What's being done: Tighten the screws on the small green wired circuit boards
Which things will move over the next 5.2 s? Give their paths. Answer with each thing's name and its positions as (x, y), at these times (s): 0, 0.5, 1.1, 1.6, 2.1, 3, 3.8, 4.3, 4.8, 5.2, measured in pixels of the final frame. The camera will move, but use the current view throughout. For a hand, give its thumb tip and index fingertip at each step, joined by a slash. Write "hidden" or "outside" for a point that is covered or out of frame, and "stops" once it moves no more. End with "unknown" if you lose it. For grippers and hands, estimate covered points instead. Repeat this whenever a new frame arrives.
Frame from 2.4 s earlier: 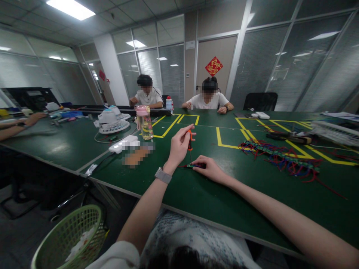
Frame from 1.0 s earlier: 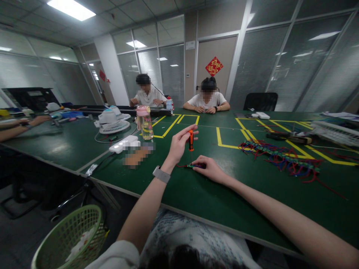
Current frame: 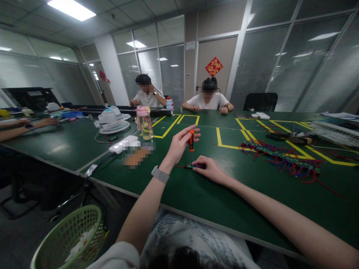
orange and black screwdriver: (192, 146) hidden hidden (189, 146) (189, 146) (190, 146) (189, 142) (188, 139) hidden hidden
left hand: (192, 133)/(197, 126) (195, 139)/(198, 129) (194, 138)/(197, 128) (188, 131)/(193, 127) (193, 134)/(192, 129) (191, 133)/(194, 127) (196, 140)/(198, 127) (198, 141)/(197, 131) (198, 144)/(205, 134) (197, 144)/(203, 134)

